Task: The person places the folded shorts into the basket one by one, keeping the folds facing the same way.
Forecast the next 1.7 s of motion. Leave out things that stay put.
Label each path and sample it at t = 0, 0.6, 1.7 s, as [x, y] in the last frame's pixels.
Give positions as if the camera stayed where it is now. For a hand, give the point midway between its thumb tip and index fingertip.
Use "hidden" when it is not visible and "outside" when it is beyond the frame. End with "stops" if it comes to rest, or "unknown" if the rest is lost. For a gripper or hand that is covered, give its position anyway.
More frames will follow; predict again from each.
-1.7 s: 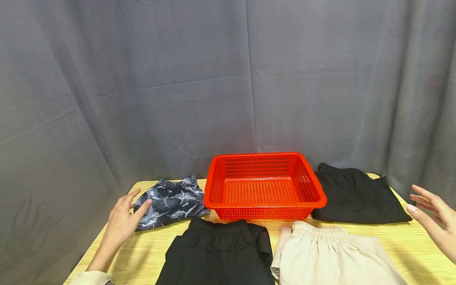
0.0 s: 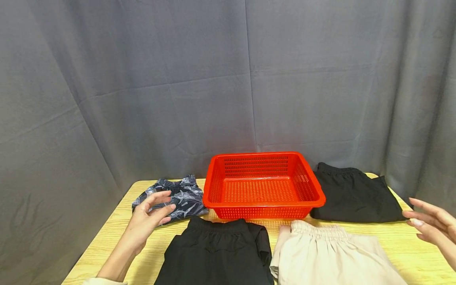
left hand: [178, 196] [192, 200] [223, 212]
right hand: [401, 203] [396, 211] [387, 222]

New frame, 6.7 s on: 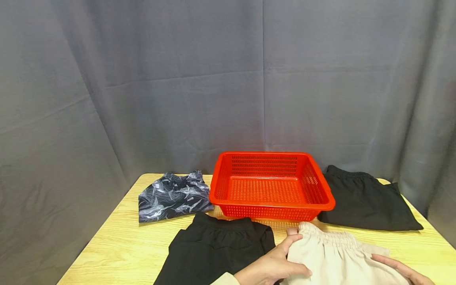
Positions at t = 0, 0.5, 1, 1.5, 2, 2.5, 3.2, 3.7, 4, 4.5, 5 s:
beige folded shorts: [340, 260] [339, 260] [342, 259] [343, 258] [343, 252] [335, 246] [319, 234] [305, 224] [298, 218] [291, 207] [285, 199]
left hand: [303, 247] [303, 249] [301, 248] [301, 247] [298, 240] [290, 229] [272, 212] [263, 204] [257, 199] [250, 190] [246, 184]
right hand: [377, 257] [378, 253] [380, 256] [388, 257] [375, 248] [367, 240] [349, 221] [336, 214] [329, 208] [320, 197] [314, 190]

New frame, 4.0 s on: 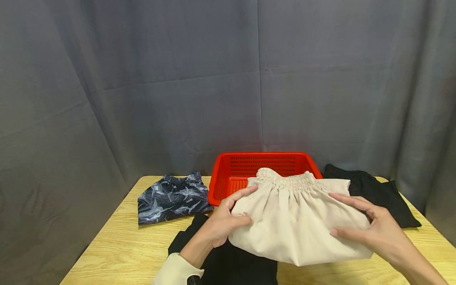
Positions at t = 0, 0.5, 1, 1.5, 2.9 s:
beige folded shorts: [296, 218] [289, 207] [283, 199] [279, 193] [271, 173]
left hand: [255, 200] [249, 191] [244, 184] [241, 178] [237, 161]
right hand: [327, 207] [317, 197] [312, 190] [307, 184] [297, 166]

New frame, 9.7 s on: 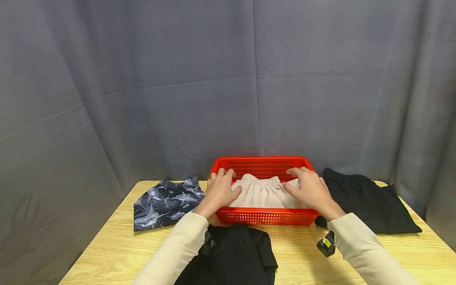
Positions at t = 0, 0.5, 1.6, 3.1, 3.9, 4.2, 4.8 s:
left hand: [239, 181] [234, 176] [219, 181] [190, 204] [181, 221] [180, 227] [181, 236]
right hand: [283, 176] [284, 175] [289, 179] [290, 208] [281, 227] [278, 233] [270, 241]

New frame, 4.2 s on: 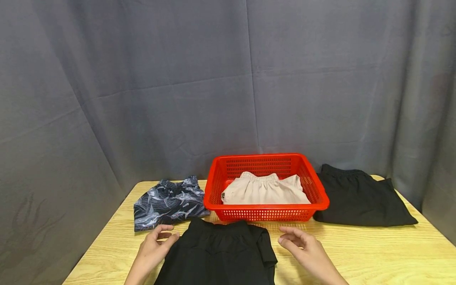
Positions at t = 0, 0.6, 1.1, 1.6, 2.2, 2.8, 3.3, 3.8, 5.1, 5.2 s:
black folded shorts: [219, 256] [219, 256] [219, 256] [218, 255] [218, 255] [217, 255] [218, 255] [219, 255] [234, 238] [236, 236]
left hand: [181, 226] [182, 234] [184, 232] [191, 232] [194, 231] [195, 234] [195, 237] [197, 236] [204, 214] [205, 212]
right hand: [277, 228] [269, 237] [264, 239] [258, 237] [252, 237] [248, 247] [247, 249] [249, 246] [266, 225] [268, 222]

